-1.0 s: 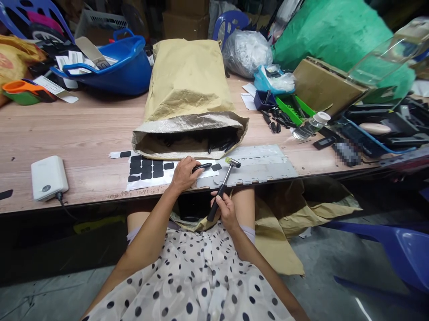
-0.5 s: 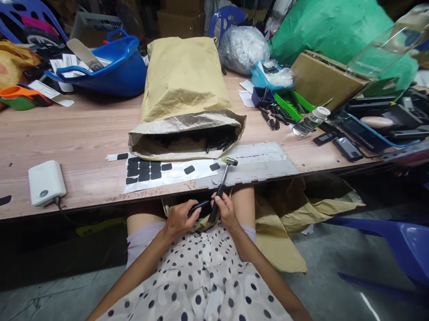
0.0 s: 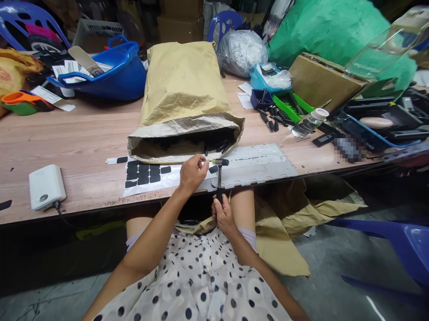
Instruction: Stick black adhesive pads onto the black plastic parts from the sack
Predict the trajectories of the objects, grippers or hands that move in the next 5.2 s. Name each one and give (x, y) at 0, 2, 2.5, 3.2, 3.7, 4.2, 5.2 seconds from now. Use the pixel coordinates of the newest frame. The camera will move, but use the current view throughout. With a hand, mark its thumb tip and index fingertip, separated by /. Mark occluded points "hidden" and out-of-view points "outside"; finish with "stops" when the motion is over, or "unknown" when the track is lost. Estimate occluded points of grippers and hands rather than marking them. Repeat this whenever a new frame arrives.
black plastic part: hidden (200, 168) (204, 197) hidden hidden hidden hidden
black plastic part: hidden hidden hidden (167, 149) (177, 160) (199, 174) (202, 174)
left hand: (206, 161)/(206, 163) (199, 170)/(201, 167) (199, 198)/(203, 194) (171, 149)/(170, 149) (178, 162)/(177, 160) (197, 174)/(199, 173) (199, 175)/(203, 175)
right hand: (212, 198)/(213, 199) (215, 198)/(213, 199) (218, 195)/(213, 198) (218, 198)/(212, 203) (215, 204)/(212, 206) (221, 207)/(217, 203) (219, 205)/(217, 201)

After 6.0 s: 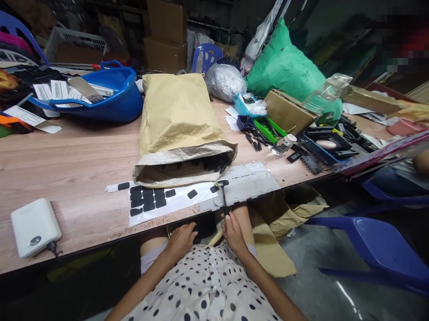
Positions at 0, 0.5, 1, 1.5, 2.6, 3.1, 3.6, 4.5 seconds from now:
small hammer with black handle: (221, 202) (224, 201) (221, 203) (221, 204) (214, 208) (223, 201) (222, 202) hidden
black plastic part: hidden hidden (188, 181) (201, 187) (198, 191) (203, 190) hidden hidden
left hand: (194, 232)/(199, 228) (184, 171)/(183, 170) (187, 182)/(187, 180) (199, 190)/(200, 187) (201, 192)/(202, 190) (202, 193)/(203, 191) (194, 235)/(196, 232) (179, 175)/(178, 174)

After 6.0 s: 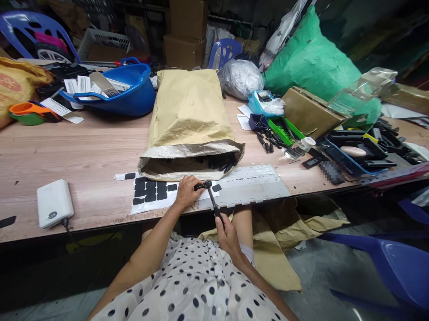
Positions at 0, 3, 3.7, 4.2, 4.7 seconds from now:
black plastic part: hidden hidden hidden (191, 178) (202, 186)

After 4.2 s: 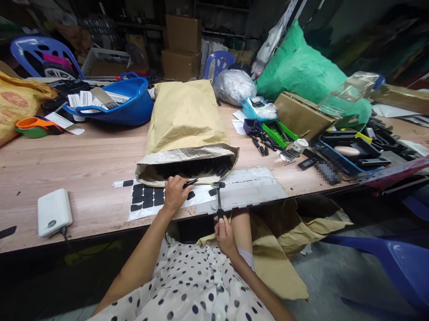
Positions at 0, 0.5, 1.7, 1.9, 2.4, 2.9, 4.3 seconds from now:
small hammer with black handle: (219, 204) (219, 205) (212, 211) (218, 208) (224, 206) stops
black plastic part: (190, 183) (201, 191) (199, 191) (201, 191) (201, 192) hidden hidden
left hand: (191, 185)/(190, 182) (200, 193)/(200, 191) (201, 192)/(204, 191) (202, 193)/(203, 190) (200, 196)/(202, 196) (190, 240)/(191, 242) (199, 193)/(199, 191)

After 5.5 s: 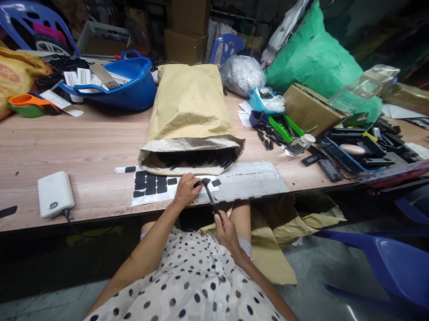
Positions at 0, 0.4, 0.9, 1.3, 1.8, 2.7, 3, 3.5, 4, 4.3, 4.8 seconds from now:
small hammer with black handle: (212, 201) (222, 198) (221, 198) (222, 198) (220, 196) (217, 199) (215, 199) (216, 199) stops
black plastic part: (198, 183) (201, 181) (203, 214) hidden hidden hidden hidden hidden hidden hidden hidden
black plastic part: hidden hidden hidden hidden hidden (199, 183) (199, 184) (199, 183) (202, 197) hidden hidden
left hand: (200, 183)/(203, 182) (200, 182)/(200, 181) (199, 215)/(203, 212) (199, 210)/(200, 211) (175, 167)/(173, 166) (199, 185)/(200, 182) (199, 186)/(201, 183) (198, 185)/(200, 183) (201, 200)/(203, 197) (195, 219)/(197, 220) (179, 167)/(179, 164)
right hand: (215, 214)/(211, 214) (221, 211)/(215, 211) (220, 210)/(214, 213) (220, 210)/(214, 214) (219, 210)/(212, 212) (219, 213)/(215, 204) (218, 213)/(215, 206) stops

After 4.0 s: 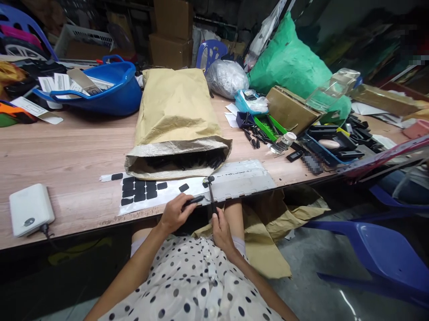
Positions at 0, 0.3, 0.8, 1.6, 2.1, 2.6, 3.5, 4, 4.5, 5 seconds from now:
small hammer with black handle: (212, 200) (213, 200) (212, 199) (212, 199) (212, 200) (212, 200) (203, 203) (212, 200) stops
left hand: (193, 203)/(195, 200) (189, 223)/(192, 224) (170, 171)/(170, 168) (158, 170)/(153, 167) (182, 182)/(182, 179) (190, 187)/(190, 184) (190, 187)/(191, 184) (187, 185)/(187, 186) (189, 225)/(190, 224) (165, 167)/(163, 166)

